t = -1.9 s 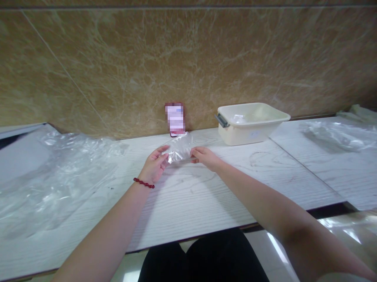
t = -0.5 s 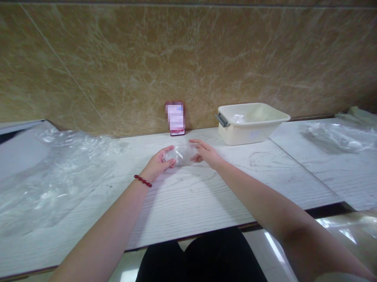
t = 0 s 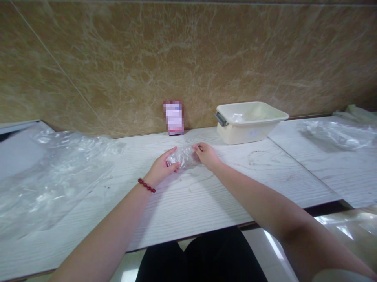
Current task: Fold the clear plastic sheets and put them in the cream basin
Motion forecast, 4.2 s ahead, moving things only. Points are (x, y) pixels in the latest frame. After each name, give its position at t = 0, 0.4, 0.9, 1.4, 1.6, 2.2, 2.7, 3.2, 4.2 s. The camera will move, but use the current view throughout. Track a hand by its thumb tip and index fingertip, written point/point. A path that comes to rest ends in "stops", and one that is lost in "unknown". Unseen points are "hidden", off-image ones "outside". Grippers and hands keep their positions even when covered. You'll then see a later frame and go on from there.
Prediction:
clear plastic sheet: (183, 157) (185, 155) (185, 154) (180, 147) (178, 146) (185, 153) (183, 157) (184, 158) (203, 118)
left hand: (182, 163)/(177, 148) (181, 162)/(175, 146) (175, 156)/(173, 145) (171, 154)/(169, 146) (172, 157)/(170, 145) (173, 154)/(170, 144) (181, 160)/(175, 145) (181, 162)/(180, 150) (173, 152)/(171, 144)
right hand: (193, 146)/(193, 150) (196, 142)/(195, 147) (197, 141)/(195, 145) (199, 140)/(199, 141) (192, 144)/(187, 148) (191, 151)/(189, 148) (184, 154)/(183, 153) (188, 154)/(186, 154) (213, 116)/(211, 116)

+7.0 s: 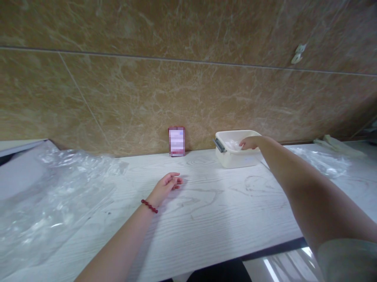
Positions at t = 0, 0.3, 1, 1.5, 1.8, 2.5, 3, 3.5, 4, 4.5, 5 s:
clear plastic sheet: hidden hidden hidden hidden hidden hidden hidden hidden (69, 199) (90, 198) (128, 193)
left hand: (177, 178)/(179, 176) (178, 178)/(179, 176) (178, 178)/(180, 176) (179, 179)/(181, 177) (179, 180)/(181, 177) (143, 178)/(145, 171) (129, 179)/(130, 169) (84, 221)/(86, 204) (75, 217)/(74, 220) (85, 205)/(80, 210) (126, 192)/(127, 196)
right hand: (243, 144)/(242, 143) (245, 146)/(242, 146) (194, 160)/(195, 161) (179, 176)/(178, 177) (178, 178)/(178, 177) (179, 180)/(177, 180) (177, 182)/(175, 181) (177, 182)/(174, 181) (177, 183)/(174, 181) (176, 183)/(174, 182) (174, 184)/(173, 175)

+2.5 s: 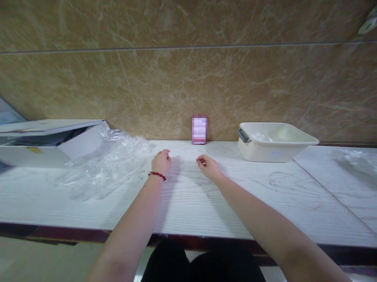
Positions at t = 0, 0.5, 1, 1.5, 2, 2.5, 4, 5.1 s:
clear plastic sheet: hidden hidden hidden (117, 162) (131, 162) (157, 162) (187, 188) (190, 187)
left hand: (168, 156)/(170, 151) (158, 154)/(159, 146) (126, 179)/(127, 168) (120, 175)/(119, 178) (128, 166)/(124, 170) (156, 160)/(156, 165) (193, 169)/(192, 162) (188, 161)/(188, 157)
right hand: (199, 162)/(196, 162) (197, 163)/(195, 163) (196, 164)/(194, 163) (197, 164)/(194, 163) (196, 164)/(194, 163) (194, 164)/(193, 157) (193, 163)/(193, 168) (197, 161)/(194, 167)

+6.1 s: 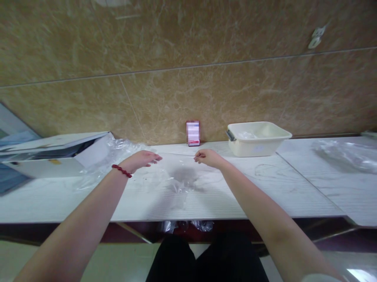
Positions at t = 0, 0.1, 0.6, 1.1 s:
clear plastic sheet: (172, 175) (171, 175) (181, 171) (194, 148)
left hand: (161, 156)/(162, 159) (163, 159)/(161, 154) (187, 148)/(189, 147) (187, 125)/(188, 126)
right hand: (196, 159)/(195, 161) (196, 158)/(195, 159) (197, 149)/(196, 149) (204, 125)/(203, 127)

